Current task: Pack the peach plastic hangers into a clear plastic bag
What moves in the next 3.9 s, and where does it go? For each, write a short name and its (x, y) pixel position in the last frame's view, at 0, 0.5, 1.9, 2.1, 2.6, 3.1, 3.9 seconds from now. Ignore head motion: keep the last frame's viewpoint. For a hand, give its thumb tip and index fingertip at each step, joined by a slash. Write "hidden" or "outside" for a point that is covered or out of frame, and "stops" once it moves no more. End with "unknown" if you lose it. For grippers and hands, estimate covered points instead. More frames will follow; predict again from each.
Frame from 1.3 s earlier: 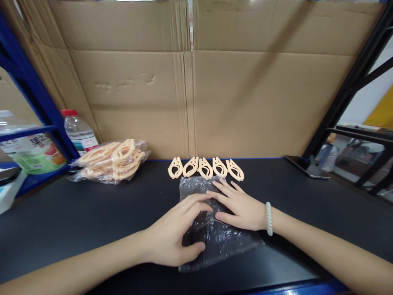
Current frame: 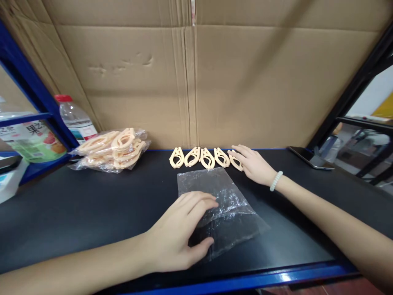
clear plastic bag: (218, 209) (217, 210) (220, 218) (217, 216) (230, 224) (233, 225) (225, 232)
peach folding hanger: (236, 161) (245, 173) (241, 221) (240, 201) (231, 193) (232, 198) (232, 198)
peach folding hanger: (222, 158) (222, 158) (222, 158) (222, 158) (222, 158) (226, 160) (307, 216)
left hand: (207, 238)/(220, 209) (204, 237)/(222, 232) (210, 253)/(237, 223) (210, 251)/(238, 222) (210, 253)/(237, 228) (212, 257)/(232, 236) (189, 273)/(225, 233)
right hand: (244, 164)/(228, 154) (251, 180)/(237, 167) (257, 257)/(237, 238) (246, 225)/(235, 216) (236, 198)/(243, 199) (228, 154)/(221, 155) (351, 232)/(332, 212)

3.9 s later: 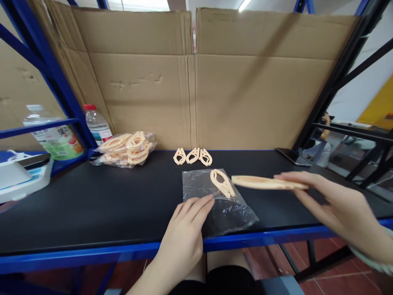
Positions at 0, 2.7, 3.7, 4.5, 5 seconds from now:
clear plastic bag: (218, 202) (213, 196) (214, 199) (212, 201) (207, 196)
peach folding hanger: (269, 183) (191, 184) stops
peach folding hanger: (206, 157) (239, 212) (209, 182) stops
peach folding hanger: (193, 156) (193, 156) (192, 158) (229, 173) (201, 189)
left hand: (193, 229)/(218, 202) (198, 217)/(209, 192) (202, 221)/(209, 204) (196, 223)/(202, 201) (192, 222)/(200, 197)
right hand: (294, 190)/(283, 178) (271, 234)/(248, 223) (202, 157)/(190, 150) (249, 174)/(243, 169) (204, 209)/(203, 208)

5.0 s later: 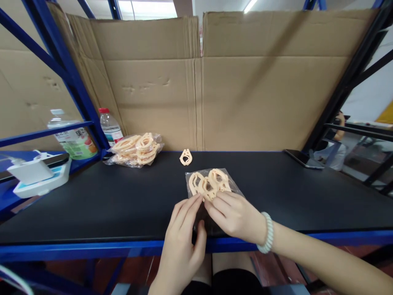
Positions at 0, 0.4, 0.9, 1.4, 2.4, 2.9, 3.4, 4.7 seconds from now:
peach folding hanger: (208, 189) (194, 186) (194, 186) (194, 186) (194, 186) (194, 186) (194, 186) (197, 199)
peach folding hanger: (186, 157) (186, 157) (186, 157) (185, 158) (229, 166) (230, 205) (212, 182) (219, 197)
left hand: (199, 222)/(207, 198) (199, 222)/(205, 198) (198, 225)/(203, 201) (195, 220)/(201, 198) (195, 223)/(199, 200) (196, 223)/(201, 200) (196, 224)/(202, 199) (182, 215)/(179, 223)
right hand: (211, 209)/(209, 209) (218, 209)/(209, 208) (211, 161)/(207, 166) (198, 158)/(183, 151) (252, 177)/(248, 173) (250, 223)/(233, 215) (236, 202)/(221, 189) (242, 201)/(247, 195)

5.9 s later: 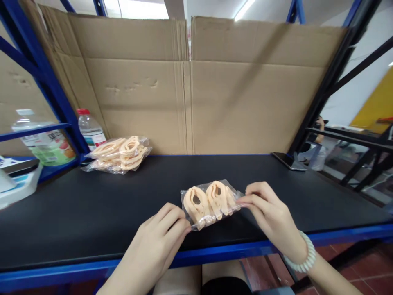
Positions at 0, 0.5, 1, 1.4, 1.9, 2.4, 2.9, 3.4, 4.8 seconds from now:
clear plastic bag: (210, 205) (272, 170) (262, 156) (262, 158) (256, 155) (258, 158) (252, 156) (254, 158) (255, 160)
left hand: (185, 227)/(187, 236) (242, 150)/(241, 159) unknown
right hand: (248, 202)/(239, 206) (284, 138)/(280, 144) (269, 140)/(272, 139) (263, 146)/(266, 145) (250, 163)/(254, 157) (251, 162)/(253, 157) (253, 161)/(253, 160) (264, 159)/(263, 160) (132, 147)/(135, 151)

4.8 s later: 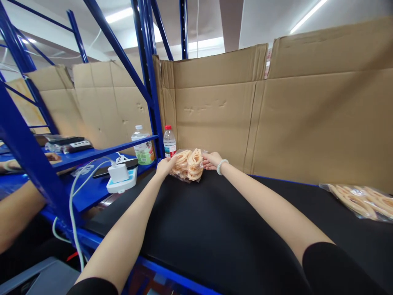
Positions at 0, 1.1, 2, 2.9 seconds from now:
prefilled bag of peach hangers: (187, 161) (193, 155) (263, 197) (254, 215)
left hand: (177, 160)/(174, 161) (183, 156)/(181, 155) (237, 205)/(260, 201) (231, 197)/(228, 205)

